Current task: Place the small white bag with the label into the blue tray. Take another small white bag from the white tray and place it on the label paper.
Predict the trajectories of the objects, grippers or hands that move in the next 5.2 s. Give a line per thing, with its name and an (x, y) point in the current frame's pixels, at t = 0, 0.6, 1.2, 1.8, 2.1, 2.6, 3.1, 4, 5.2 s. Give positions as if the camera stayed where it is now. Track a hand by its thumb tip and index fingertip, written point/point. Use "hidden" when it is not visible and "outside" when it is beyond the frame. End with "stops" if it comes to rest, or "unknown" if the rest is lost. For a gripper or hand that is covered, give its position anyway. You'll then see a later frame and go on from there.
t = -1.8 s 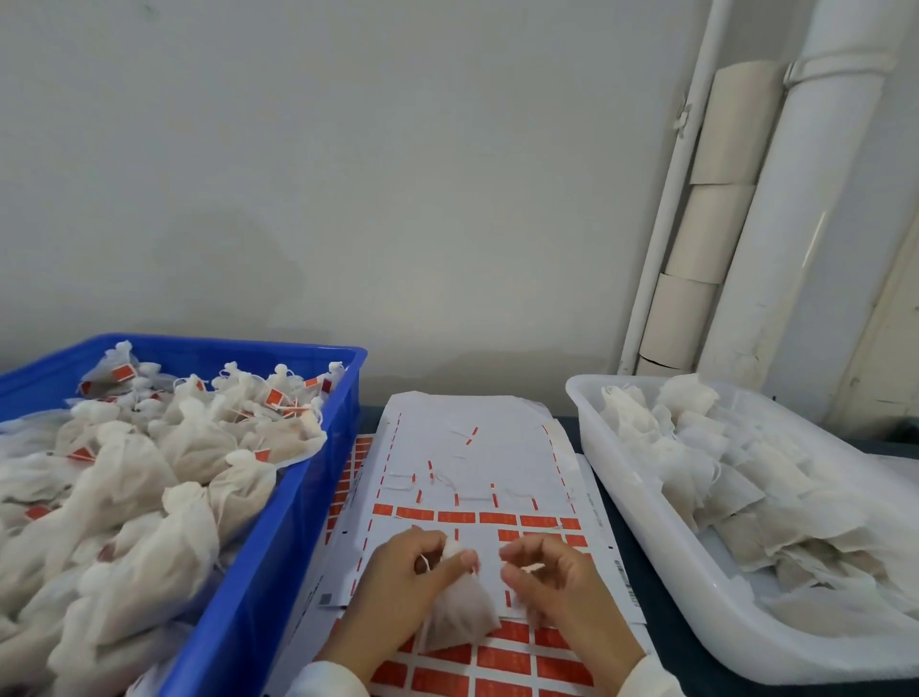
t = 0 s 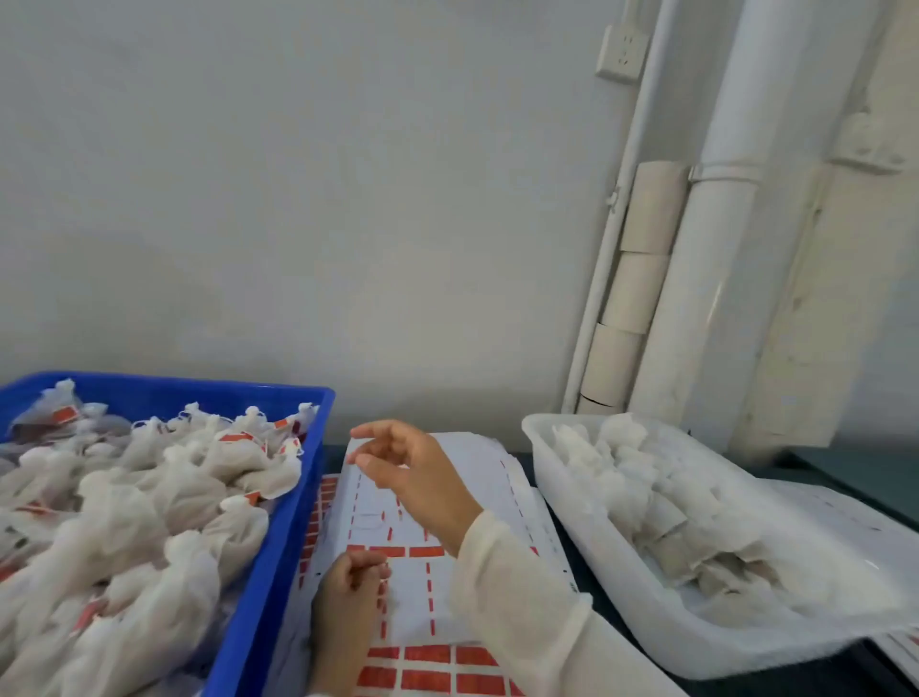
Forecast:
small white drawstring bag: hidden hidden (735, 612) (770, 593) (722, 538) (500, 588) (451, 593) (457, 611) (445, 608)

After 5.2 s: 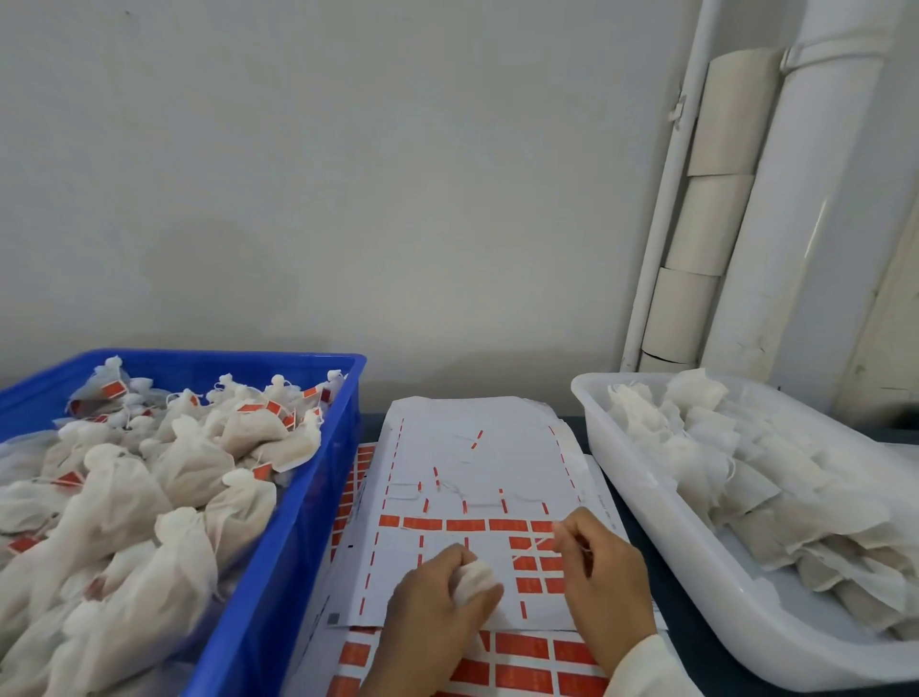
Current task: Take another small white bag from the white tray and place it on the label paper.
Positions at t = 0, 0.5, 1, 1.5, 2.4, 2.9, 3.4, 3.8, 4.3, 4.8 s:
small white drawstring bag: (475, 589) (446, 582) (496, 619) (468, 631) (489, 620) (456, 608) (475, 584) (505, 624) (483, 644) (484, 652)
left hand: (502, 565)/(481, 556) (467, 536)/(484, 535) (516, 591)/(524, 580) (466, 547)/(490, 571) (514, 579)/(519, 591) (459, 547)/(466, 570) (488, 579)/(499, 588) (524, 609)/(535, 609) (473, 547)/(491, 572) (476, 560)/(493, 584)
right hand: (548, 524)/(553, 546) (480, 660)/(485, 627) (496, 565)/(495, 584) (494, 570)/(495, 557) (508, 580)/(495, 593) (533, 568)/(534, 509) (457, 677)/(457, 647) (512, 573)/(510, 585) (496, 583)/(493, 595) (494, 587)/(490, 597)

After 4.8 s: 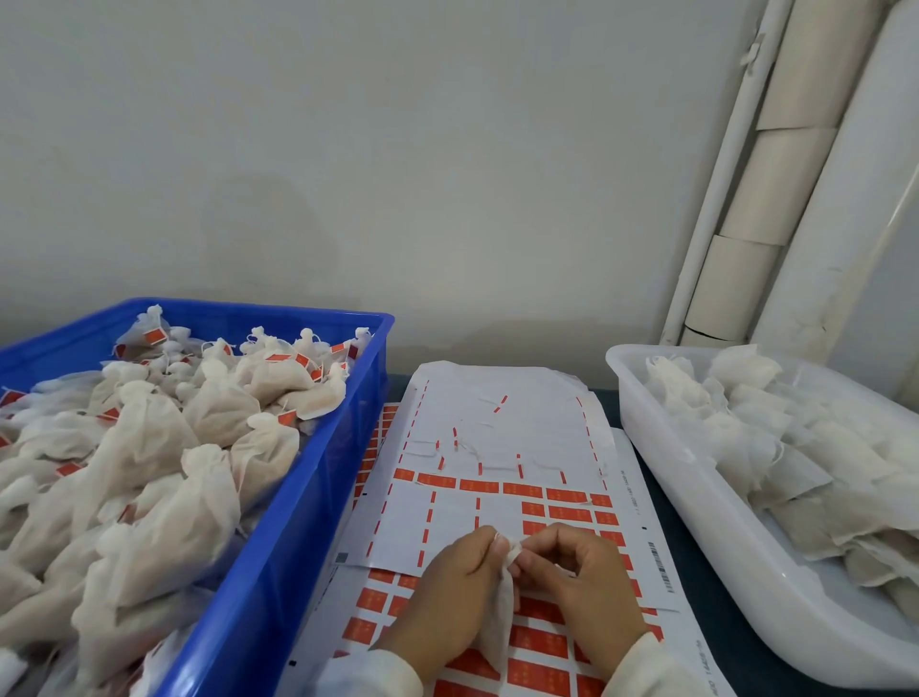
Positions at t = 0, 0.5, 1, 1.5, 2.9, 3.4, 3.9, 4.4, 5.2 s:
small white drawstring bag: (500, 611) (494, 606) (490, 603) (495, 605) (496, 607) (495, 605) (496, 606) (497, 587) (479, 580)
left hand: (496, 521)/(512, 546) (522, 524)/(521, 538) (507, 525)/(523, 551) (502, 515)/(517, 545) (504, 515)/(514, 539) (505, 518)/(521, 549) (505, 520)/(521, 543) (487, 502)/(496, 516) (481, 495)/(485, 520)
right hand: (513, 550)/(509, 559) (514, 551)/(500, 563) (517, 546)/(510, 565) (520, 548)/(514, 568) (519, 550)/(513, 561) (511, 541)/(521, 539) (514, 543)/(515, 561) (524, 540)/(525, 559) (541, 531)/(546, 543)

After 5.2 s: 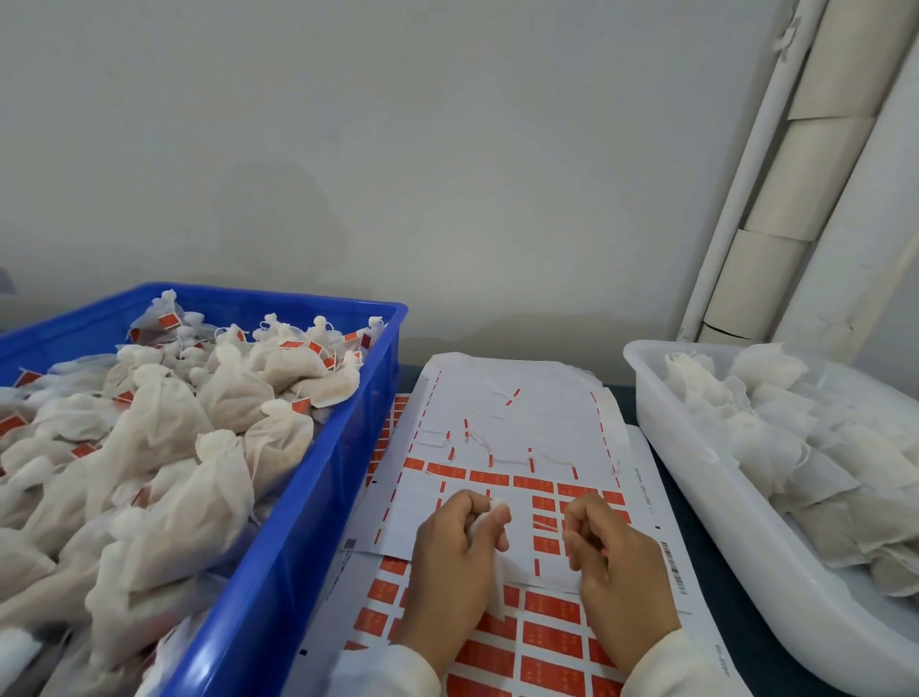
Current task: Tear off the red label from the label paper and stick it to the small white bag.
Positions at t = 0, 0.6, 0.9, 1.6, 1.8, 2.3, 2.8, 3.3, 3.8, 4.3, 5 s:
small white drawstring bag: (492, 575) (492, 576) (495, 581) (550, 565) hidden hidden hidden hidden hidden hidden hidden
red label: hidden hidden hidden (627, 562) (627, 562) (627, 562) (627, 562) (627, 562) (627, 562) (627, 562) (608, 540)
left hand: (495, 489)/(499, 514) (512, 489)/(512, 509) (507, 494)/(505, 509) (551, 543)/(556, 541) (573, 571)/(541, 523) (574, 573)/(531, 520) (568, 544)/(554, 523) (559, 545)/(548, 534) (559, 559)/(549, 549) (558, 556)/(548, 542) (569, 578)/(562, 560)
right hand: (556, 527)/(561, 540) (552, 530)/(554, 545) (564, 526)/(564, 538) (624, 520)/(640, 500) (618, 514)/(640, 493) (591, 540)/(604, 485) (582, 563)/(576, 515) (608, 563)/(597, 519) (604, 543)/(606, 539) (601, 555)/(596, 530) (595, 526)/(611, 526)

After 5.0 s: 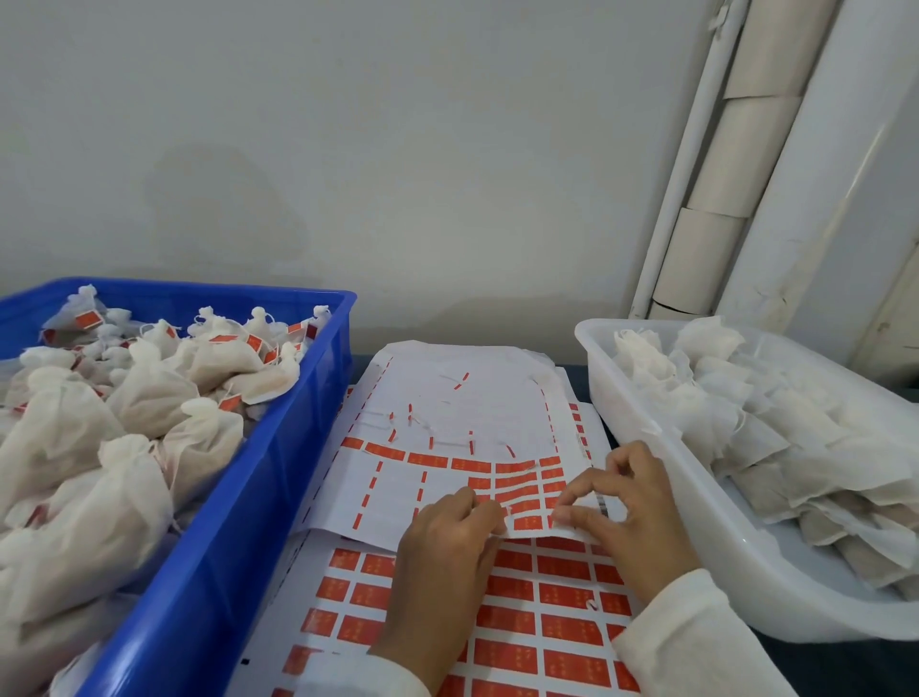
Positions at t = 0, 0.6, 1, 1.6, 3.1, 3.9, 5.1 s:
small white drawstring bag: hidden hidden hidden (475, 566) (483, 580) (490, 587) (494, 586)
red label: (544, 522) (544, 535) (520, 497) (525, 494) (497, 496) (490, 490) (480, 480)
left hand: (522, 558)/(515, 541) (521, 526)/(520, 516) (523, 536)/(511, 526) (470, 485)/(475, 481) (477, 473)/(488, 477) (494, 489)/(507, 487) (502, 486)/(509, 488)
right hand: (547, 505)/(561, 504) (536, 510)/(537, 512) (547, 487)/(539, 491) (511, 493)/(503, 466) (523, 490)/(518, 497) (515, 496)/(514, 502) (511, 491)/(512, 493)

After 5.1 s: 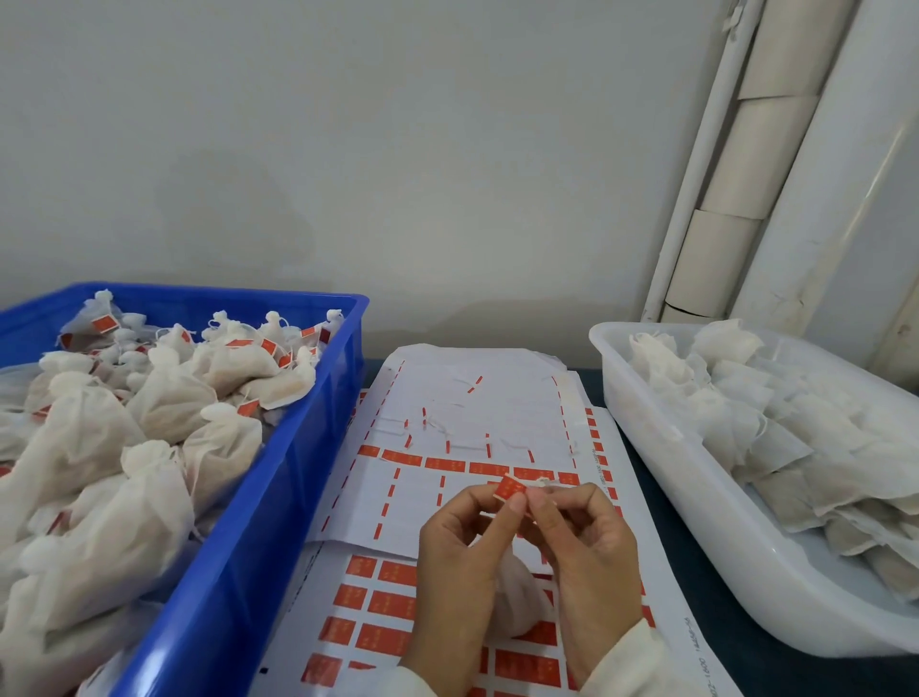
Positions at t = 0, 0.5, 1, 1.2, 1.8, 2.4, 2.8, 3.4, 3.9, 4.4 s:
red label: (513, 490) (518, 494) (546, 519) (553, 529) (541, 510) (538, 513) (525, 509) (525, 512) (526, 510) (536, 508)
left hand: (521, 493)/(529, 494) (534, 502)/(539, 496) (563, 523)/(533, 472) (554, 510)/(525, 472) (533, 498)/(538, 511) (525, 497)/(532, 518) (515, 495)/(527, 516) (516, 506)/(518, 512) (506, 503)/(517, 515) (523, 502)/(530, 509)
right hand: (531, 498)/(531, 500) (540, 496)/(565, 445) (540, 515)/(537, 512) (562, 506)/(555, 519) (566, 468)/(554, 463) (561, 490)/(556, 499) (568, 476)/(564, 449) (542, 513)/(531, 522) (547, 515)/(539, 522) (545, 502)/(544, 500)

